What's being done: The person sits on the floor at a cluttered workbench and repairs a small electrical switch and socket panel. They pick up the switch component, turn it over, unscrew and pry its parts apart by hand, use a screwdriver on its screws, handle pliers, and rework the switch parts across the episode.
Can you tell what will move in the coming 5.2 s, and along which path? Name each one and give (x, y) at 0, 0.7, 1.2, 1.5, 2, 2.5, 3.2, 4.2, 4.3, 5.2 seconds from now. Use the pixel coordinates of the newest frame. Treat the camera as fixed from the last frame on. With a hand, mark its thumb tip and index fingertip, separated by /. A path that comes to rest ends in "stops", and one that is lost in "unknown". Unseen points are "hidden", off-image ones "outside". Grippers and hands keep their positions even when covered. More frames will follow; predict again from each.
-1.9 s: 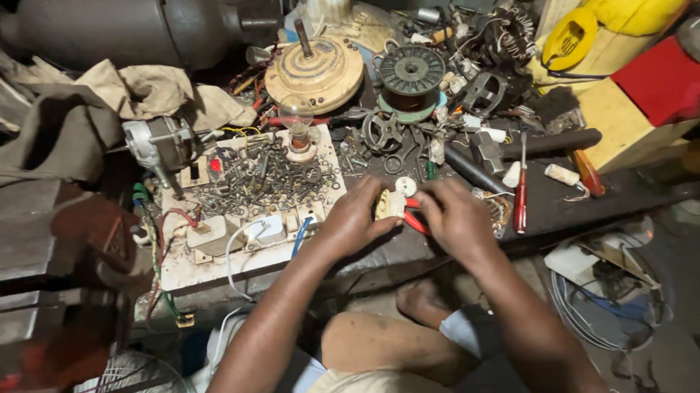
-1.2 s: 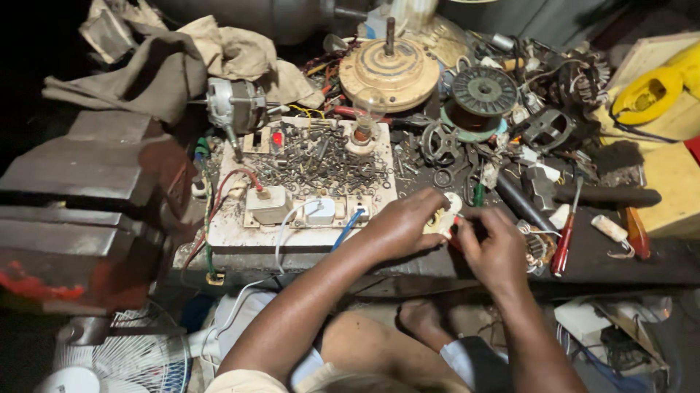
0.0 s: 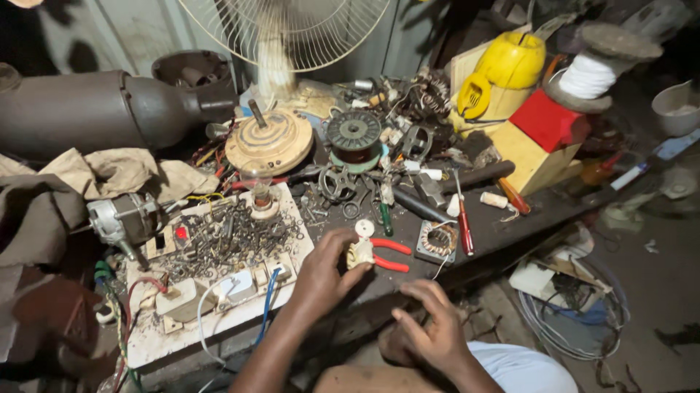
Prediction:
cream plastic housing: (360, 253) (376, 306) (378, 323) (372, 331) (377, 353) (373, 356) (368, 352) (357, 346) (355, 348) (354, 355)
white plastic shaft: hidden hidden hidden (390, 333) (390, 365) (381, 372) (374, 367) hidden hidden hidden
left hand: (369, 265)/(355, 236) (364, 317)/(362, 294) (371, 331)/(366, 309) (360, 327)/(368, 313) (367, 341)/(379, 328) (366, 344)/(378, 336) (361, 342)/(373, 335) (372, 352)/(368, 316) (374, 354)/(370, 319) (377, 357)/(373, 326)
right hand: (396, 312)/(403, 286) (382, 331)/(390, 294) (387, 343)/(386, 308) (391, 363)/(380, 316) (390, 382)/(386, 327) (384, 381)/(390, 340) (375, 379)/(385, 338) (368, 361)/(367, 345) (373, 366)/(366, 349) (370, 366)/(365, 355)

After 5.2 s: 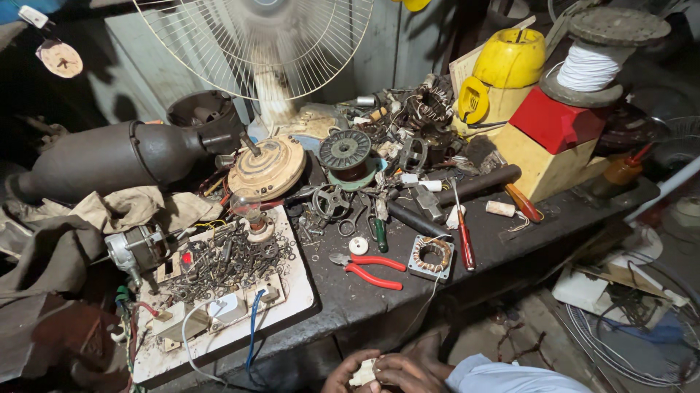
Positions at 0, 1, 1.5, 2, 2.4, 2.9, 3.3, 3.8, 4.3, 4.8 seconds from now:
cream plastic housing: (364, 373) outside (366, 381) (364, 367) (376, 366) (367, 386) (380, 391) (376, 388) (369, 380) (364, 373)
left hand: (385, 376)/(384, 344) outside/(369, 370) (379, 392)/(378, 362) (377, 378)/(378, 347) (384, 378)/(387, 344) outside/(376, 360) outside/(386, 366) outside/(383, 365) (378, 392)/(377, 359) (374, 386)/(371, 354)
right hand: (382, 386)/(376, 374) outside/(375, 391) outside/(379, 378) (385, 390)/(378, 361) (396, 391)/(389, 361) outside/(383, 384) outside/(393, 383) outside/(388, 380) outside/(380, 372) outside/(375, 364)

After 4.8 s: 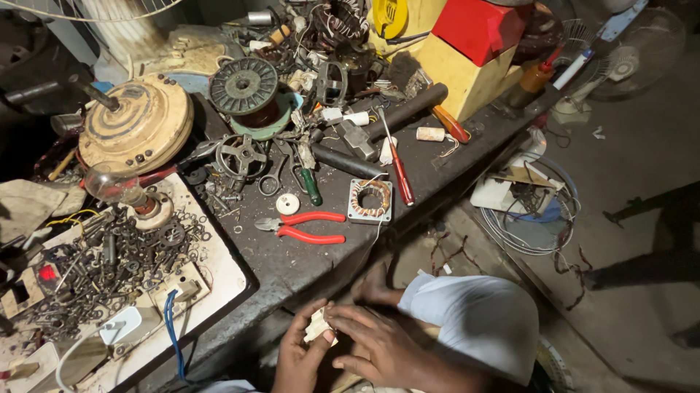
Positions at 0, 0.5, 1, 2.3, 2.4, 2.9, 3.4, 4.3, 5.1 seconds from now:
cream plastic housing: (319, 326) (315, 317) (322, 295) (283, 260) (284, 263) (293, 279) (311, 289) (312, 302) (296, 252)
green-handled screwdriver: (310, 181) (310, 181) (310, 181) (354, 221) (371, 225) (384, 331) (394, 326) (389, 341) (335, 284)
left hand: (331, 333)/(323, 304) (328, 329)/(318, 290) (333, 304)/(322, 268) (298, 265)/(284, 232) (299, 268)/(285, 235) (280, 288)/(288, 256) (286, 298)/(307, 263) (294, 313)/(308, 274) (286, 254)/(294, 228)
right hand: (340, 368)/(329, 318) (338, 362)/(332, 312) (369, 295)/(370, 253) (372, 231)/(365, 208) (380, 245)/(373, 217) (382, 339)/(376, 315) (394, 330)/(391, 307) (386, 343)/(380, 321) (358, 308)/(343, 284)

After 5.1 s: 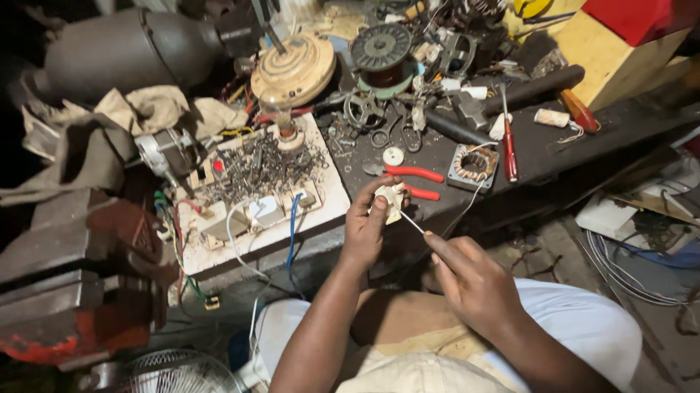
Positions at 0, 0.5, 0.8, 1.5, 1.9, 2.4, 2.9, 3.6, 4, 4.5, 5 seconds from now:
green-handled screwdriver: (422, 231) (419, 213) (418, 214) (410, 219) (417, 206) (428, 214) (438, 223) (389, 169) stops
flat cream cover plate: hidden hidden hidden hidden hidden hidden (382, 196) (382, 199) (386, 191) (391, 193) (407, 175)
left hand: (382, 200)/(392, 181) (384, 192)/(392, 176) (389, 196)/(396, 179) (386, 192)/(393, 177) (389, 194)/(393, 177) (381, 191)/(390, 176) (362, 198)/(382, 180) (357, 199)/(379, 180) (363, 194)/(380, 170) (374, 196)/(384, 169) (366, 194)/(384, 169)
right hand: (438, 261)/(429, 234) (436, 241)/(428, 219) (436, 247)/(427, 224) (421, 260)/(414, 228) (437, 238)/(425, 216) (411, 237)/(399, 208) (437, 234)/(438, 212) (409, 198)/(398, 168) (397, 174)/(394, 149) (414, 185)/(405, 161) (422, 196)/(416, 166)

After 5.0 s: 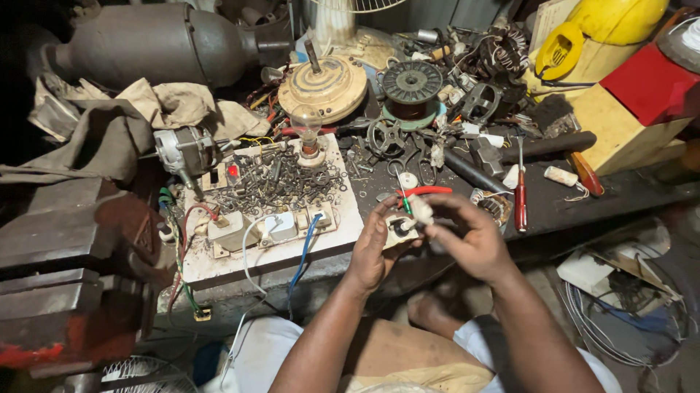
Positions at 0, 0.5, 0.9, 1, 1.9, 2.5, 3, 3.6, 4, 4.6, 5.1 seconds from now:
cream plastic housing: (399, 229) (397, 235) (395, 238) (395, 238) (398, 235) (402, 229) (397, 235) (397, 236) (398, 235) (400, 235) (393, 243)
flat cream cover plate: (421, 210) (438, 204) (415, 205) (416, 205) (422, 214) (426, 220) stops
white plastic shaft: hidden hidden hidden hidden (412, 229) (421, 215) (431, 203) (422, 204) (437, 202) stops
right hand: (433, 232)/(430, 202) (445, 215)/(440, 197) (418, 218)/(424, 201) (418, 219)/(424, 200) (413, 237)/(414, 222) (430, 214)/(425, 206) (440, 199)/(441, 187) (423, 206)/(426, 197) (416, 235)/(423, 229) (436, 218)/(441, 215) (419, 229)/(421, 223)

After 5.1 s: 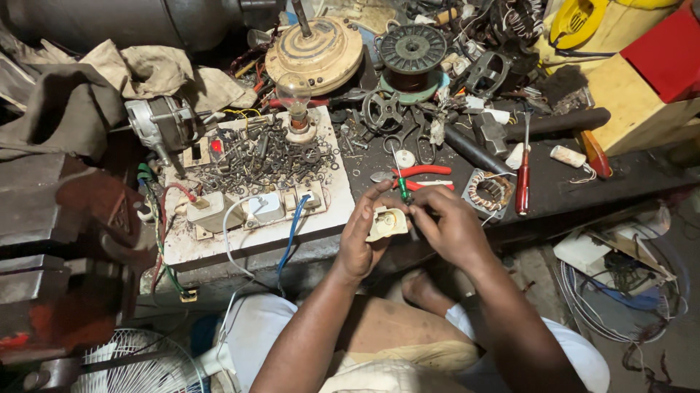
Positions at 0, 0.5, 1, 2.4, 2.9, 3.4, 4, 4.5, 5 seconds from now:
cream plastic housing: (387, 224) (384, 228) (412, 211) hidden hidden (344, 171) (344, 171) (344, 171) hidden
white plastic shaft: (435, 182) (435, 182) (435, 182) (435, 182) (435, 182) (435, 182) (439, 188) (440, 181) (410, 146)
left hand: (364, 207)/(389, 184) (362, 213)/(387, 189) (427, 222)/(410, 177) (378, 196)/(383, 176) (366, 171)/(373, 146) (419, 185)/(408, 183) (411, 192)/(410, 186) (413, 190)/(408, 178) (386, 166)/(376, 158)
right hand: (415, 210)/(417, 203) (408, 212)/(408, 200) (429, 210)/(412, 197) (430, 243)/(427, 228) (432, 247)/(428, 234) (426, 260)/(421, 248) (420, 267)/(413, 253) (416, 268)/(409, 254) (427, 258)/(420, 245)

